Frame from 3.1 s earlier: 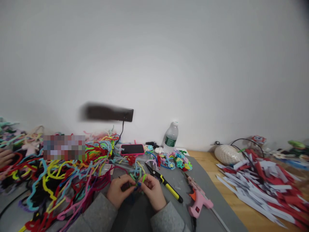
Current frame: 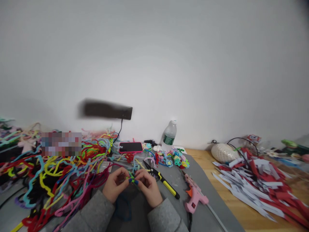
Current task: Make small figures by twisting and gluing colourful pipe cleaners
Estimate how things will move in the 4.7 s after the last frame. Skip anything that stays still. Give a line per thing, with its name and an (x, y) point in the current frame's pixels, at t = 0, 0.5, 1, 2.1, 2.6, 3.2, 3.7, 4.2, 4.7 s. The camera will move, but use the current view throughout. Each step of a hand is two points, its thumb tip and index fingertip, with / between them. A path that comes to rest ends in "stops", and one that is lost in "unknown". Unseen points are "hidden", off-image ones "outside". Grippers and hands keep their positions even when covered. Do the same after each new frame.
green pipe cleaner: (132, 180) (138, 179) (137, 179) (137, 178) (138, 178) (137, 179) (132, 180) (130, 179) (128, 178)
left hand: (132, 179)/(129, 178) (133, 180)/(129, 179) (133, 182)/(133, 179) (131, 180)/(132, 177) (131, 179)/(132, 179) (134, 181)/(134, 181) (133, 181)/(135, 177) (133, 180)/(133, 181) (132, 179)/(131, 180)
right hand: (136, 180)/(135, 182) (137, 182)/(136, 176) (137, 181)/(137, 179) (138, 178)/(138, 177) stops

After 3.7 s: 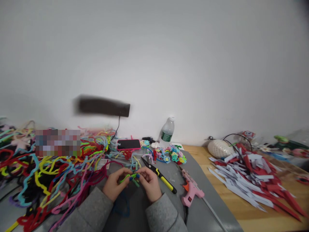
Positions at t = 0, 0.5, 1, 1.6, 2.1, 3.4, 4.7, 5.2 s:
green pipe cleaner: (129, 177) (127, 176) (126, 175) (132, 178) (125, 178) (126, 175) (125, 179) (124, 182)
left hand: (131, 177)/(133, 174) (131, 176)/(131, 178) (129, 175)/(128, 177) (133, 179)/(131, 180) (130, 178)/(128, 179) (126, 176)/(132, 171) (130, 179)/(130, 180) (132, 180)/(132, 183)
right hand: (138, 174)/(137, 174) (138, 173)/(136, 174) (137, 174)/(134, 174) (136, 175)/(135, 176) (134, 173)/(135, 177) (133, 175)/(133, 178) (132, 178)/(133, 178) (136, 179)/(135, 180)

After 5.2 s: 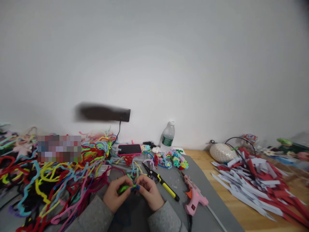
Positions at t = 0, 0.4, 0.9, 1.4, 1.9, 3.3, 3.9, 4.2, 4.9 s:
green pipe cleaner: (126, 189) (127, 193) (126, 188) (126, 187) (126, 187) (133, 179) (136, 183) stops
left hand: (133, 187)/(133, 190) (135, 196)/(135, 198) (132, 187)/(132, 189) (129, 184)/(130, 186) (131, 185)/(128, 189) (130, 182)/(130, 180) (133, 188)/(133, 186) (131, 188)/(134, 185) (132, 186)/(131, 188)
right hand: (137, 186)/(136, 187) (138, 196)/(139, 190) (139, 181)/(139, 182) (134, 185)/(133, 182) (133, 185)/(132, 184) (142, 177)/(142, 177) (135, 186)/(136, 181) (136, 184)/(138, 177) (137, 183)/(139, 180)

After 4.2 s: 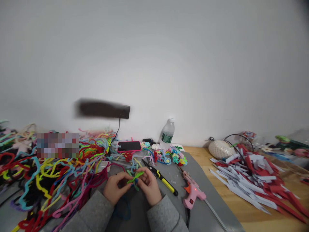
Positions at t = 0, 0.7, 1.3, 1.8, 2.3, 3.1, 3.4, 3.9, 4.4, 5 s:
green pipe cleaner: (136, 178) (136, 177) (136, 178) (137, 178) (134, 179) (132, 179) (132, 181) (131, 180) (130, 178) (124, 169)
blue pipe cleaner: (123, 208) (123, 208) (123, 208) (123, 208) (123, 208) (123, 208) (123, 208) (123, 208) (123, 208) (126, 202)
left hand: (131, 184)/(133, 181) (131, 182)/(131, 183) (131, 183)/(133, 183) (131, 181)/(135, 179) (130, 182)/(133, 179) (131, 178)/(130, 179) (133, 180)/(131, 180) (132, 180)/(130, 180) (132, 179)/(130, 178) (121, 170)/(119, 168)
right hand: (136, 179)/(138, 173) (136, 178)/(139, 175) (136, 179)/(138, 174) (134, 181)/(136, 175) (136, 177)/(136, 177) (133, 182)/(132, 180) (133, 182)/(133, 183) (133, 182)/(134, 183) (135, 181)/(135, 178) (130, 198)/(123, 193)

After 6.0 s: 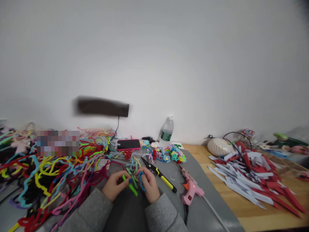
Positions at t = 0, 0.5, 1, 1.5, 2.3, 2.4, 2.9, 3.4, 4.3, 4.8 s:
green pipe cleaner: (130, 186) (126, 189) (122, 182) (126, 181) (123, 183) (121, 181) (112, 173) stops
blue pipe cleaner: (141, 181) (134, 176) (129, 175) (133, 173) (133, 176) (133, 176) (133, 178) (132, 178) stops
left hand: (132, 179)/(131, 182) (133, 179)/(129, 184) (125, 170)/(124, 174) (129, 175)/(129, 172) (128, 174)/(129, 172) (131, 177)/(131, 176) (129, 176)/(126, 179) (130, 176)/(125, 180) (131, 184)/(133, 173) (132, 183)/(131, 178)
right hand: (139, 173)/(137, 176) (134, 178)/(133, 174) (133, 180)/(130, 179) (139, 173)/(137, 172) (138, 175)/(135, 174) (138, 174)/(135, 174) (137, 174)/(132, 176) (130, 182)/(133, 183) (135, 176)/(136, 182) (135, 176)/(135, 184)

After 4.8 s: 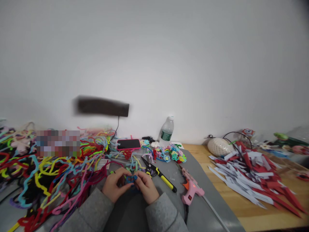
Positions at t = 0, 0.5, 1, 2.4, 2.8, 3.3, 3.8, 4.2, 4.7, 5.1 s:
left hand: (132, 183)/(131, 177) (132, 180)/(128, 182) (131, 180)/(127, 183) (131, 182)/(133, 178) (130, 181)/(132, 179) (128, 177)/(127, 176) (128, 176)/(127, 173) (129, 177)/(129, 173) (127, 176)/(127, 174) (127, 177)/(128, 179)
right hand: (135, 176)/(135, 184) (135, 176)/(132, 183) (134, 177)/(133, 182) (136, 178)/(138, 179) (136, 178)/(137, 175) (136, 177)/(136, 175) (138, 175)/(138, 174) stops

